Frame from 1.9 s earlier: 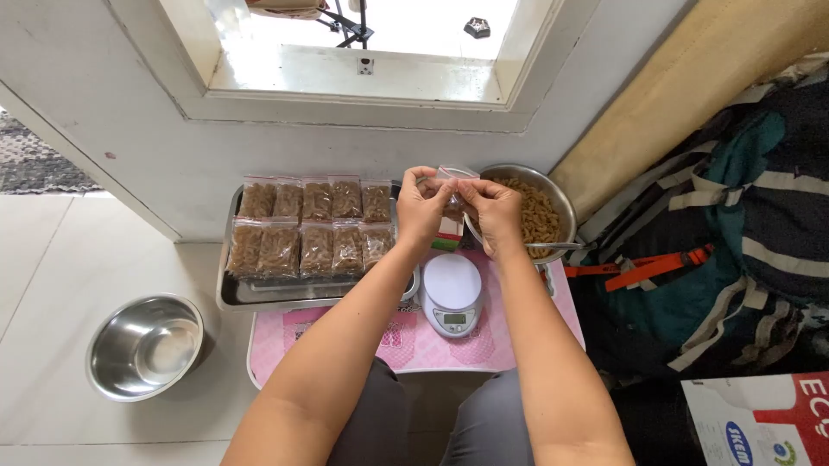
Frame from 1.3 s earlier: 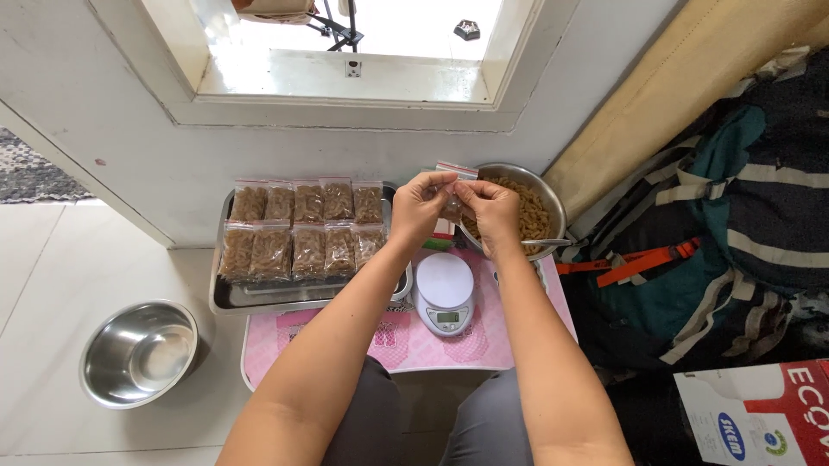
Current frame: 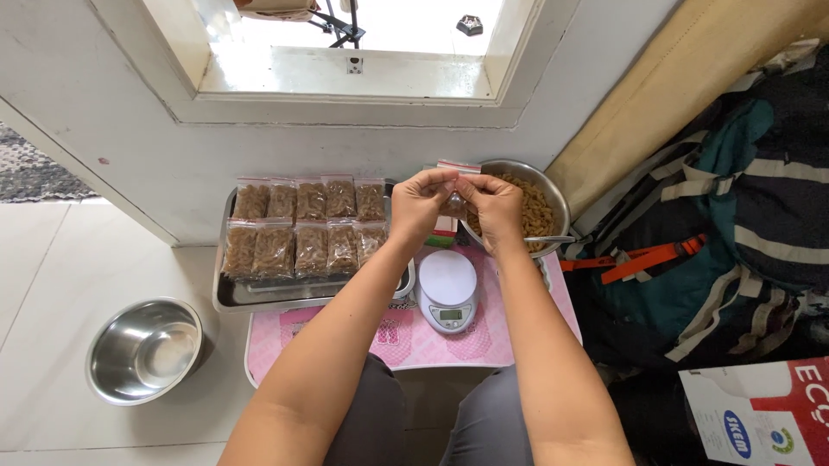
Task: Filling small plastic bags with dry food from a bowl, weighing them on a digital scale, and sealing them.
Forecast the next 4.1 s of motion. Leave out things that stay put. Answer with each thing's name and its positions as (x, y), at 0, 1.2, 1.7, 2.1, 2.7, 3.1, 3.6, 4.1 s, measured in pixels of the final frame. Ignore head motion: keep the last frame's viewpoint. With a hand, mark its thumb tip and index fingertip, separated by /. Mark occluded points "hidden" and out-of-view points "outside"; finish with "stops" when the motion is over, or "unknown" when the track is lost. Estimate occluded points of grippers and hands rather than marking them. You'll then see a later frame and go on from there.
left hand: (454, 183)/(457, 171) (463, 179)/(442, 156) (454, 171)/(454, 176) (454, 170)/(454, 175) (452, 167)/(454, 175) (451, 167)/(454, 177) (441, 164)/(447, 169) (438, 166)/(445, 169)
right hand: (457, 179)/(461, 178) (467, 171)/(468, 178) (462, 173)/(462, 179) (462, 173)/(461, 179) (463, 170)/(463, 179) (462, 168)/(461, 179) (468, 165)/(465, 170) (475, 165)/(468, 166)

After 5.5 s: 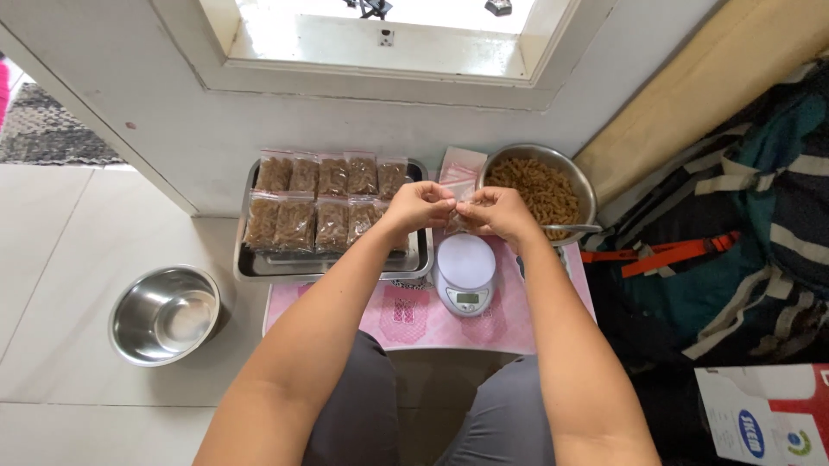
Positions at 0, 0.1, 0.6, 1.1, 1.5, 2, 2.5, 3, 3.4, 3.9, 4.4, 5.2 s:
small zip bag filled with dry food: (456, 211) (462, 224) (466, 260) (466, 262) (466, 262) (466, 264) (457, 235) (460, 176) (455, 158) (456, 165) (456, 166) (452, 170)
left hand: (454, 206)/(449, 198) (458, 222)/(453, 218) (463, 257)/(459, 251) (440, 222)/(439, 213) (440, 224)/(439, 216) (459, 265)/(450, 268) (453, 236)/(446, 228) (457, 195)/(442, 164) (453, 167)/(448, 161) stops
right hand: (461, 208)/(466, 204) (466, 226)/(471, 220) (467, 261)/(475, 255) (500, 267)/(507, 261) (505, 269)/(512, 263) (485, 271)/(488, 264) (463, 246)/(469, 234) (462, 191)/(465, 187) (449, 170)/(454, 172) (457, 166)/(459, 164) stops

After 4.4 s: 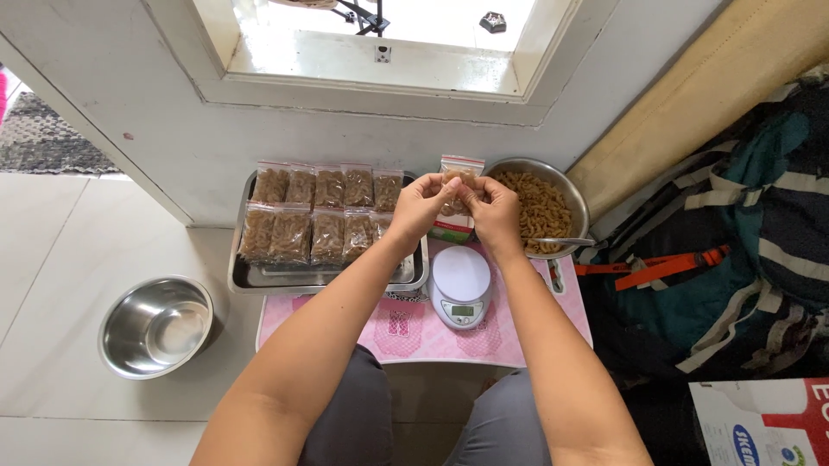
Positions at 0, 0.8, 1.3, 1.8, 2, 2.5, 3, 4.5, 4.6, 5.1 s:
small zip bag filled with dry food: (459, 184) (454, 188) (441, 178) (438, 177) (443, 173) (364, 162) (273, 174) stops
left hand: (460, 181)/(456, 182) (456, 180)/(452, 184) (437, 171)/(435, 173) (431, 164)/(431, 168) (438, 181)/(432, 179) (365, 165)/(356, 166) (271, 169)/(262, 171) (463, 207)/(462, 206) (457, 204)/(456, 205) (463, 171)/(458, 170)
right hand: (459, 183)/(460, 186) (464, 182)/(464, 182) (434, 200)/(442, 188) (438, 187)/(440, 186) (444, 184)/(443, 186) (433, 188)/(432, 184) (439, 199)/(436, 194) (537, 208)/(531, 201) (542, 208)/(535, 201) (530, 212)/(522, 204)

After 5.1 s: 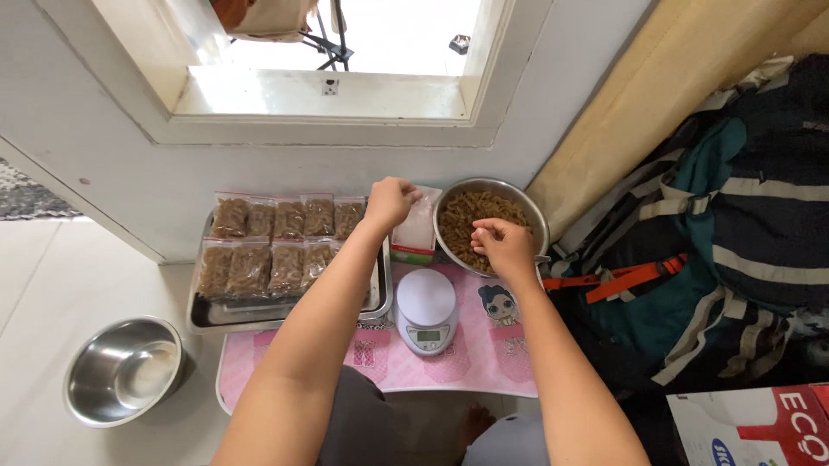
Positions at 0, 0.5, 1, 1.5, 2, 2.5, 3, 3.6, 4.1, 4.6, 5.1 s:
small clear zip bag: (420, 203) (439, 221) (448, 219) (457, 229) (462, 218) (468, 218) (459, 232) (456, 221) (447, 215) (448, 220) (449, 224)
metal spoon: (541, 259) (541, 259) (541, 259) (541, 259) (541, 259) (541, 259) (541, 259) (518, 255) (511, 228) (516, 239) (525, 224)
left hand: (417, 195)/(414, 195) (427, 210)/(432, 217) (446, 213)/(445, 194) (455, 235)/(459, 211) (451, 217)/(454, 211) (460, 224)/(463, 215) (456, 241)/(467, 213) (465, 234)/(458, 206) (459, 221)/(445, 197) (460, 232)/(448, 202) (462, 241)/(450, 210)
right hand: (481, 232)/(474, 225) (461, 223)/(459, 216) (464, 222)/(465, 220) (459, 224)/(461, 225) (471, 221)/(476, 211) (470, 221)/(470, 218) (465, 231)/(466, 228) (520, 255)/(525, 254) (505, 225)/(503, 229) (539, 231)/(541, 234) (565, 216)/(563, 217)

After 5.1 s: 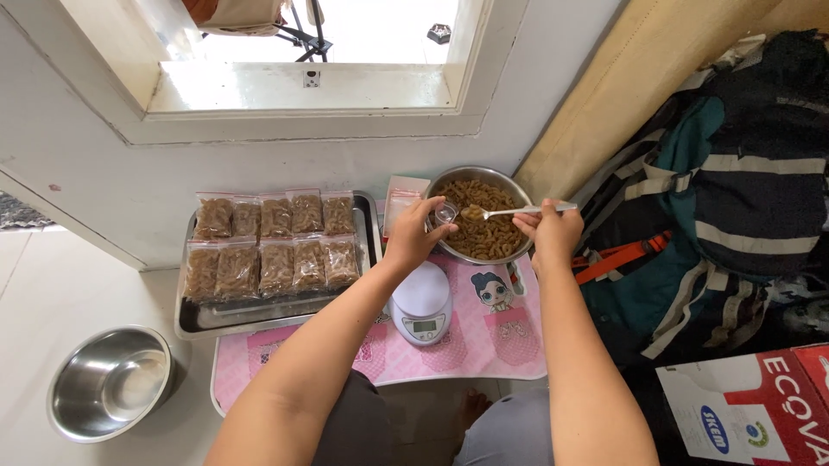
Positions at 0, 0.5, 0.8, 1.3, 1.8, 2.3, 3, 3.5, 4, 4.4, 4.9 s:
right hand: (556, 201)/(553, 202) (542, 191)/(539, 191) (540, 187)/(537, 188) (547, 194)/(545, 193) (554, 199)/(550, 201) (539, 195)/(539, 195) (563, 200)/(560, 200) (517, 210)/(512, 210) (542, 213)/(540, 215) (559, 194)/(557, 194) (545, 187)/(539, 187)

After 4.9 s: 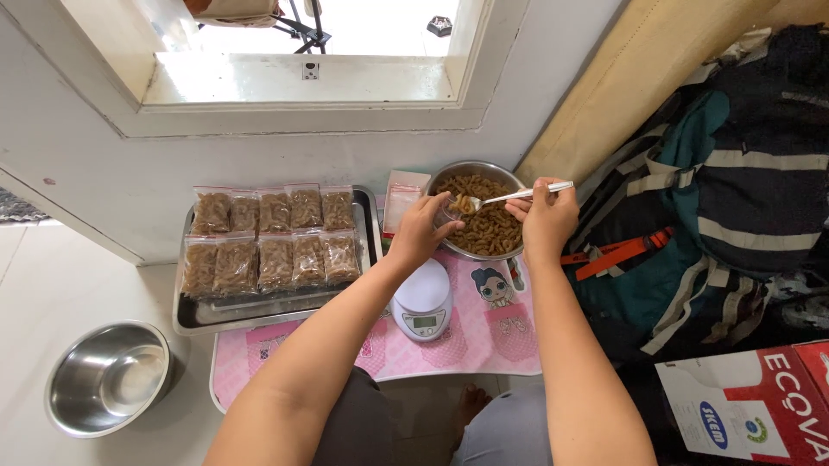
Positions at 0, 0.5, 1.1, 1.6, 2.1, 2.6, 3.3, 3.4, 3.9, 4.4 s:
metal spoon: (513, 195) (512, 192) (473, 199) (510, 183) (509, 211) (508, 222) (524, 200) (519, 197) (514, 194) (510, 193)
right hand: (546, 181)/(541, 182) (544, 177)/(538, 178) (461, 193)/(457, 203) (540, 167)/(532, 171) (511, 205)/(504, 206) (534, 211)/(532, 212) (561, 190)/(560, 192) (556, 186)/(554, 190) (550, 181)/(546, 183) (543, 178)/(538, 180)

